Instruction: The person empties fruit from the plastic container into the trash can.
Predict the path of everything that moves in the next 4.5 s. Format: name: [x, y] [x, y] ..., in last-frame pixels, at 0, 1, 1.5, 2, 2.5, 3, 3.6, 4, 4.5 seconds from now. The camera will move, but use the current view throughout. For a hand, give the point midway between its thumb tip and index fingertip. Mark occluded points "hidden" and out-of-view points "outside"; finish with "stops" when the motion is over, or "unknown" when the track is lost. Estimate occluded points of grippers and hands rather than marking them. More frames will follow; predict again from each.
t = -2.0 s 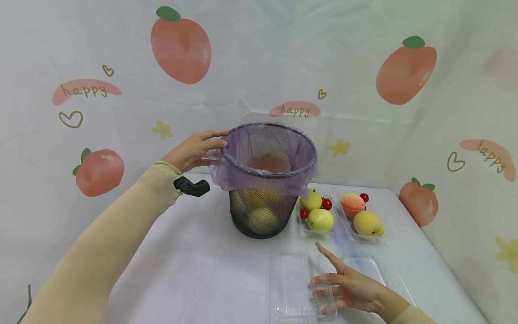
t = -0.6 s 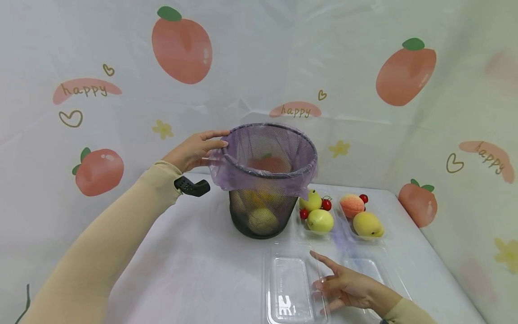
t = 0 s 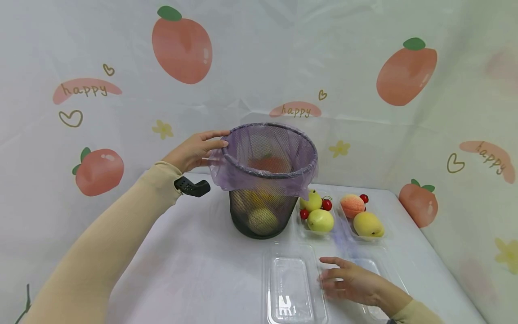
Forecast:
clear plastic container: [362, 221] [362, 221] [362, 221] [362, 221] [363, 221] [365, 218] [363, 217] [363, 215] [365, 206]
pink peach: [352, 206] [352, 206] [352, 206] [352, 206] [353, 206] [354, 205] [354, 204] [355, 203] [357, 192]
yellow pear: [368, 224] [368, 224] [368, 224] [368, 224] [369, 225] [371, 221] [363, 224] [362, 221] [362, 212]
right hand: [320, 270] [393, 201] [387, 219] unknown

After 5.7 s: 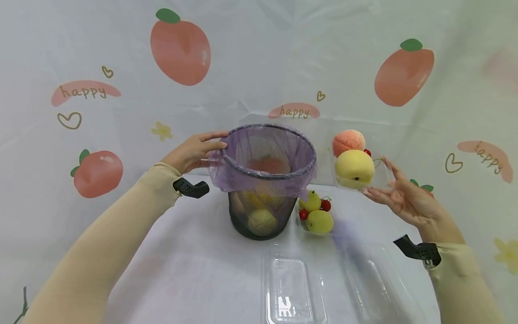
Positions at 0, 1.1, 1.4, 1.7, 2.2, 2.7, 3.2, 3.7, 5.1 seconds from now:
clear plastic container: [359, 166] [330, 134] [325, 130] [315, 125] [309, 122] [305, 121] [303, 118] [299, 117] [323, 115]
pink peach: [349, 143] [320, 112] [314, 109] [306, 107] [300, 106] [296, 107] [292, 105] [286, 107] hidden
yellow pear: [355, 168] [320, 141] [313, 138] [305, 136] [300, 138] [299, 141] [296, 139] [294, 140] hidden
pair of red cherries: [367, 153] [341, 128] [335, 123] [326, 120] [321, 115] [317, 114] [313, 110] [308, 111] hidden
right hand: [385, 169] [353, 134] [346, 130] [337, 126] [328, 125] [325, 125] [320, 123] [315, 123] [340, 117]

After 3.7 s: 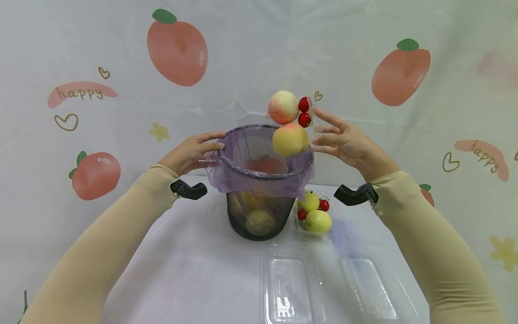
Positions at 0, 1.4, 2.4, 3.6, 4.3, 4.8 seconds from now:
clear plastic container: [295, 118] [318, 115] [362, 145] [362, 208] [356, 220] [359, 218]
right hand: [313, 124] [337, 117] [393, 147] [388, 203] [384, 214] [388, 222]

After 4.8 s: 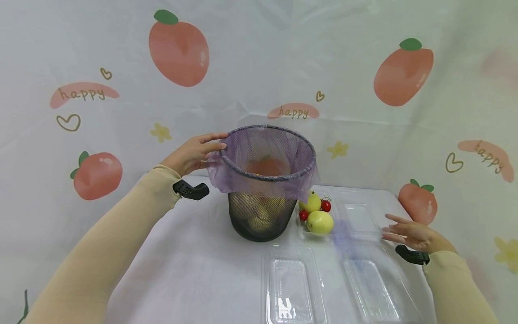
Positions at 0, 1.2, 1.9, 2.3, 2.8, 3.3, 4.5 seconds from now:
right hand: [390, 223] [400, 223] [379, 195] [350, 200] [338, 207] [332, 216] [329, 207]

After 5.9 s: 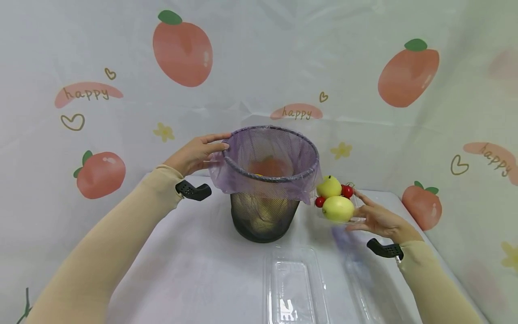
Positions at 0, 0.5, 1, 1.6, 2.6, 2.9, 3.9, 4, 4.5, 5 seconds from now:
clear plastic container: [336, 203] [359, 187] [371, 167] [366, 137] [335, 125] [334, 122] [323, 119] [321, 119] [316, 118] [311, 117]
green pear with stem: [329, 187] [352, 170] [365, 150] [361, 119] [331, 106] [326, 105] [311, 102] [310, 103] [305, 106] [298, 108]
yellow lemon: [338, 209] [361, 192] [373, 174] [366, 144] [330, 137] [325, 137] [311, 137] [310, 138] [307, 139] [305, 140]
pair of red cherries: [346, 192] [373, 176] [388, 157] [384, 128] [353, 116] [346, 114] [328, 114] [326, 114] [322, 115] [316, 116]
small red tomato: [320, 202] [341, 183] [350, 165] [342, 136] [313, 127] [309, 127] hidden hidden hidden hidden
right hand: [354, 202] [381, 185] [394, 168] [387, 136] [357, 119] [351, 117] [331, 113] [330, 113] [324, 115] [318, 115]

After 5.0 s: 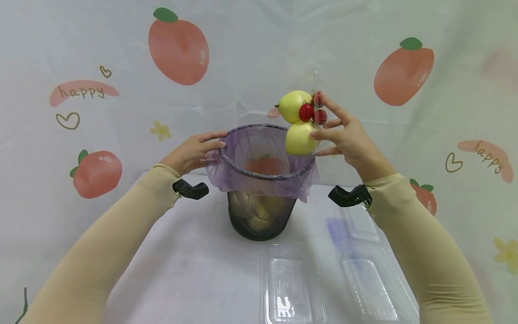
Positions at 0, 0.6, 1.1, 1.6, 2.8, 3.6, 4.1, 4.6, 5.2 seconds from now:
clear plastic container: [307, 115] [302, 114] [303, 108] [328, 109] [358, 159] [336, 202] [319, 213] [316, 218] [316, 218]
pair of red cherries: [312, 114] [316, 117] [265, 170] hidden hidden hidden hidden hidden hidden
small red tomato: hidden [283, 120] [293, 142] hidden hidden hidden hidden hidden hidden
right hand: [314, 113] [314, 112] [316, 108] [337, 105] [382, 163] [352, 198] [334, 206] [333, 209] [335, 216]

